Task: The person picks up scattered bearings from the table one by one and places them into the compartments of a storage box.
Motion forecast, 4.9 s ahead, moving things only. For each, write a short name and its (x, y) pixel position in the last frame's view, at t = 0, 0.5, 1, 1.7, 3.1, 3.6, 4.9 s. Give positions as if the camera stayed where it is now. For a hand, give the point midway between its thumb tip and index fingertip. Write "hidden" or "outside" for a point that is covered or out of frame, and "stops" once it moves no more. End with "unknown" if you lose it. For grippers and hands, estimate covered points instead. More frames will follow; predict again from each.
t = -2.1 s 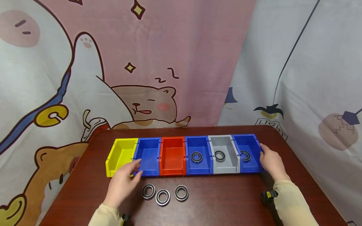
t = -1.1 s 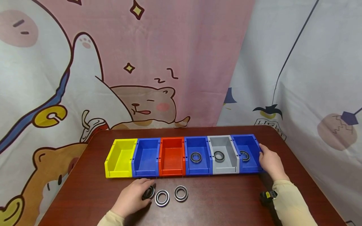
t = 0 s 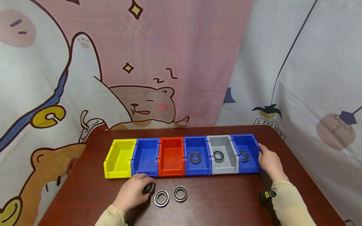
black and silver ring bearing: (148, 188) (160, 167) (172, 157) stops
left hand: (153, 189) (165, 168) (176, 158) (177, 159) (178, 158) (173, 161) (172, 194)

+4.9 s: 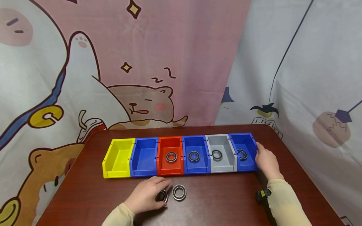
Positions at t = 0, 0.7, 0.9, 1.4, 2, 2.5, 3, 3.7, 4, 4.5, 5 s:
black and silver ring bearing: (161, 197) (162, 199) (162, 199) (157, 192) (144, 173) (142, 158) (143, 155) (150, 156) stops
left hand: (171, 193) (167, 201) (166, 201) (162, 194) (150, 175) (148, 158) (149, 155) (153, 157) (153, 159) (152, 160) (153, 155)

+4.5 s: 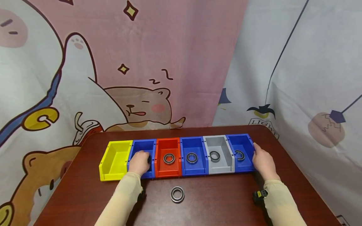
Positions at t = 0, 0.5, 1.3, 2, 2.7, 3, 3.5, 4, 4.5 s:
left hand: (150, 162) (151, 157) (149, 158) (160, 172) (178, 186) (182, 191) (185, 198) (183, 198) (182, 199)

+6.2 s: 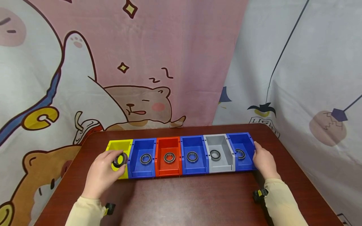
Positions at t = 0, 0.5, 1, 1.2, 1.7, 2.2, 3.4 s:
left hand: (124, 160) (117, 157) (118, 157) (118, 157) (121, 156) (124, 159) (124, 161)

